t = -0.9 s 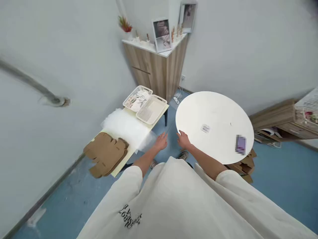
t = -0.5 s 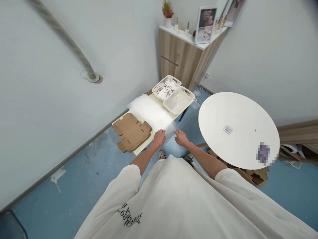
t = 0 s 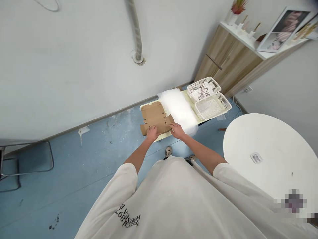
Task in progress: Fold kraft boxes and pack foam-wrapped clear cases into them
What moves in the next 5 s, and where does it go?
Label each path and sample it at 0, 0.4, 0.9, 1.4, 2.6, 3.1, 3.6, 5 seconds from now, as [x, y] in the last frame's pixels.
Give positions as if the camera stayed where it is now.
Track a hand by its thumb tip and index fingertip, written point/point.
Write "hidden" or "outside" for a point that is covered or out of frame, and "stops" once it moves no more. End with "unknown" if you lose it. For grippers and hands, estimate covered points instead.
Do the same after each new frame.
brown kraft cardboard box: [156, 119] [156, 119] [155, 118] [154, 118] [259, 135] [291, 164] [306, 178] [266, 158]
small clear plastic case: [256, 159] [256, 159] [256, 159] [256, 159] [256, 159] hidden hidden [252, 140]
left hand: [160, 133]/[158, 129] [157, 136]/[156, 131] [153, 134]/[156, 132] [151, 129]/[156, 123] [246, 143]/[255, 141] [271, 166]/[280, 165] [275, 175]/[283, 177] [258, 146]/[259, 148]
right hand: [172, 131]/[168, 126] [167, 132]/[164, 127] [166, 130]/[163, 127] [165, 120]/[161, 118] [261, 152]/[260, 142] [289, 182]/[288, 172] [303, 201]/[300, 190] [254, 167]/[262, 164]

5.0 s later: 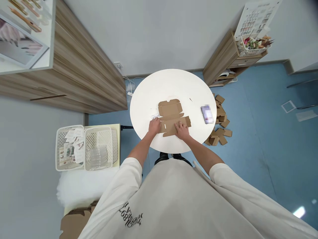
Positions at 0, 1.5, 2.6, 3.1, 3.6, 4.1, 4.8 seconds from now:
small clear plastic case: [155, 118] [173, 120] [176, 122] stops
left hand: [158, 123]/[161, 121] [171, 126]/[172, 121] [176, 132]/[176, 124] [174, 128]/[176, 124] stops
right hand: [175, 134]/[175, 123] [179, 132]/[180, 122] [179, 129]/[180, 124] [185, 112]/[184, 111] [185, 111]/[184, 109] [186, 114]/[185, 112] [184, 110]/[183, 108]

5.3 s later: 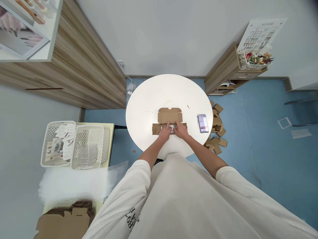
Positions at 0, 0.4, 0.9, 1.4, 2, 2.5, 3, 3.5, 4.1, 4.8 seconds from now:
left hand: [168, 134]/[170, 130] [167, 134]/[170, 129] [166, 135]/[171, 129] [156, 134]/[154, 125] [166, 134]/[165, 125] [163, 135]/[164, 133] [165, 138]/[165, 123] stops
right hand: [174, 128]/[175, 122] [173, 133]/[174, 122] [173, 133]/[175, 122] [174, 133]/[175, 122] [174, 134]/[175, 122] [174, 134]/[175, 122] [173, 134]/[175, 123] [174, 134]/[175, 123] [184, 134]/[186, 123] [179, 130]/[178, 127]

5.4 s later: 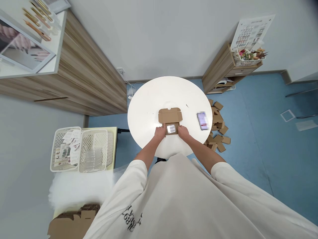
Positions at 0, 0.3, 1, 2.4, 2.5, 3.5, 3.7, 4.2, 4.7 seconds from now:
brown kraft cardboard box: [170, 121] [170, 121] [170, 119] [159, 106] stops
left hand: [165, 136]/[166, 123] [165, 137]/[165, 123] [165, 136]/[165, 123] [155, 142]/[151, 131] [154, 144]/[150, 133] [120, 192]/[118, 186] [109, 199]/[107, 193] [107, 200]/[106, 193] [105, 202]/[105, 193]
right hand: [181, 132]/[178, 130] [180, 130]/[179, 129] [168, 131]/[172, 127] [170, 139]/[175, 137] [170, 140]/[174, 137] [131, 178]/[131, 173] [117, 188]/[118, 183] [116, 179]/[114, 176] [111, 188]/[115, 183]

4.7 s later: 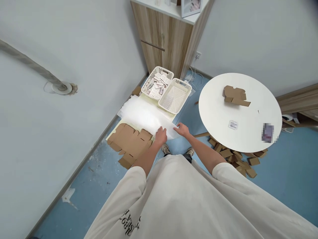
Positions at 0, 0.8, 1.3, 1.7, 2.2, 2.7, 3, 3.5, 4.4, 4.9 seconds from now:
small clear plastic case: [233, 124] [233, 124] [233, 124] [233, 124] [233, 124] [232, 123] [232, 123] [239, 122] [236, 130] [229, 128]
thin white foam sheet: [151, 119] [156, 122] [184, 128] [210, 125] [219, 126] [215, 127] [214, 127] [215, 126] [222, 123] [220, 121]
left hand: [165, 135]/[165, 130] [166, 135]/[167, 131] [190, 133]/[192, 128] [215, 130]/[216, 125] [225, 130]/[225, 125] [221, 131]/[224, 123] [220, 131]/[224, 124] [220, 130]/[225, 124] [226, 129]/[232, 127] [224, 131]/[225, 124]
right hand: [174, 128]/[178, 128] [182, 132]/[183, 132] [205, 128]/[204, 125] unknown

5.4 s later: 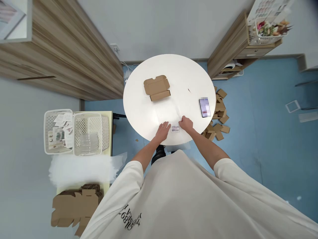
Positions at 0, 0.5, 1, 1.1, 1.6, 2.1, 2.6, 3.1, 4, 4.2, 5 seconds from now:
small clear plastic case: [175, 128] [175, 128] [182, 114] [182, 114] [181, 122] [181, 122] [182, 121] [186, 121] [180, 123] [181, 121] [184, 124]
thin white foam sheet: [168, 117] [181, 110] [180, 110] [179, 109] [179, 113] [180, 114] [180, 108] [182, 107] [179, 110] [179, 108] [179, 112]
left hand: [166, 133]/[171, 124] [173, 120]/[180, 112] [173, 125]/[176, 121] [173, 128]/[176, 124] [172, 133]/[175, 126] [173, 131]/[175, 126] [182, 128]/[183, 127] [181, 126]/[185, 120] [178, 125]/[179, 123] [177, 124]/[180, 118] [178, 129]/[181, 121]
right hand: [181, 122]/[181, 121] [192, 113]/[193, 113] [182, 120]/[182, 114] [182, 120]/[181, 115] [183, 132]/[182, 129] [186, 133]/[185, 133] [188, 121]/[187, 120] [191, 121]/[189, 118] [183, 126]/[182, 125] [183, 122]/[182, 120] [189, 124]/[192, 122]

